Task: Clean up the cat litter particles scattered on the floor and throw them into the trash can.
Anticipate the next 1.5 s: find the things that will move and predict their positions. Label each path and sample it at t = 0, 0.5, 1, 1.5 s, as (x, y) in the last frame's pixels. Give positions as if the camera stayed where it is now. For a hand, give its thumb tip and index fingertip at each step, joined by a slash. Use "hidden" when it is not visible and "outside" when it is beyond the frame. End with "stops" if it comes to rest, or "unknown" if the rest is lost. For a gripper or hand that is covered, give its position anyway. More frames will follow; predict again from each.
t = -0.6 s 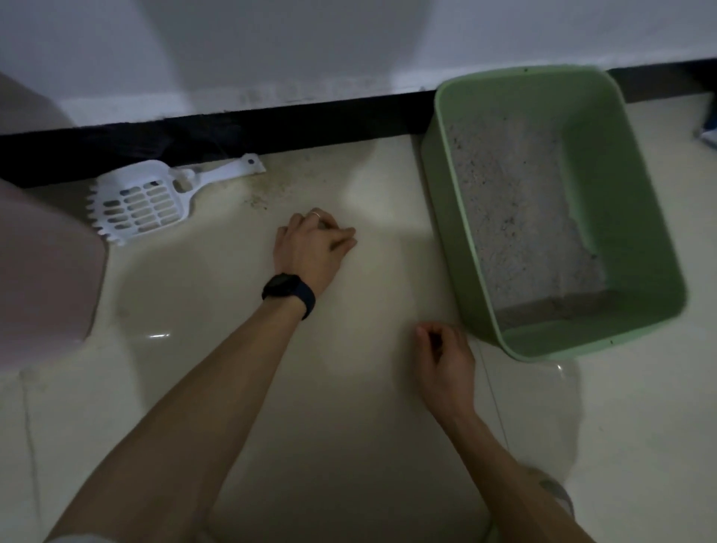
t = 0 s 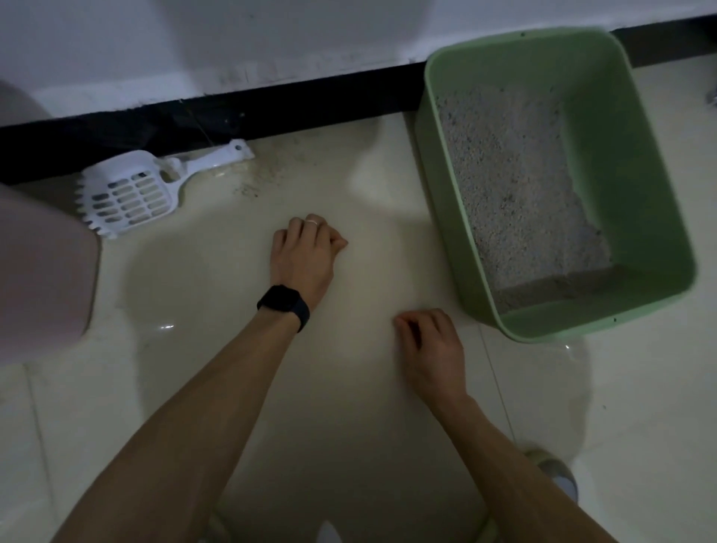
pinch of cat litter particles: (337, 242) (293, 276) hidden hidden
pinch of cat litter particles: (410, 325) (380, 292) outside hidden
left hand: (339, 240)/(323, 246) (292, 274)/(290, 282) unknown
right hand: (401, 323)/(403, 323) (368, 289)/(371, 303) outside outside

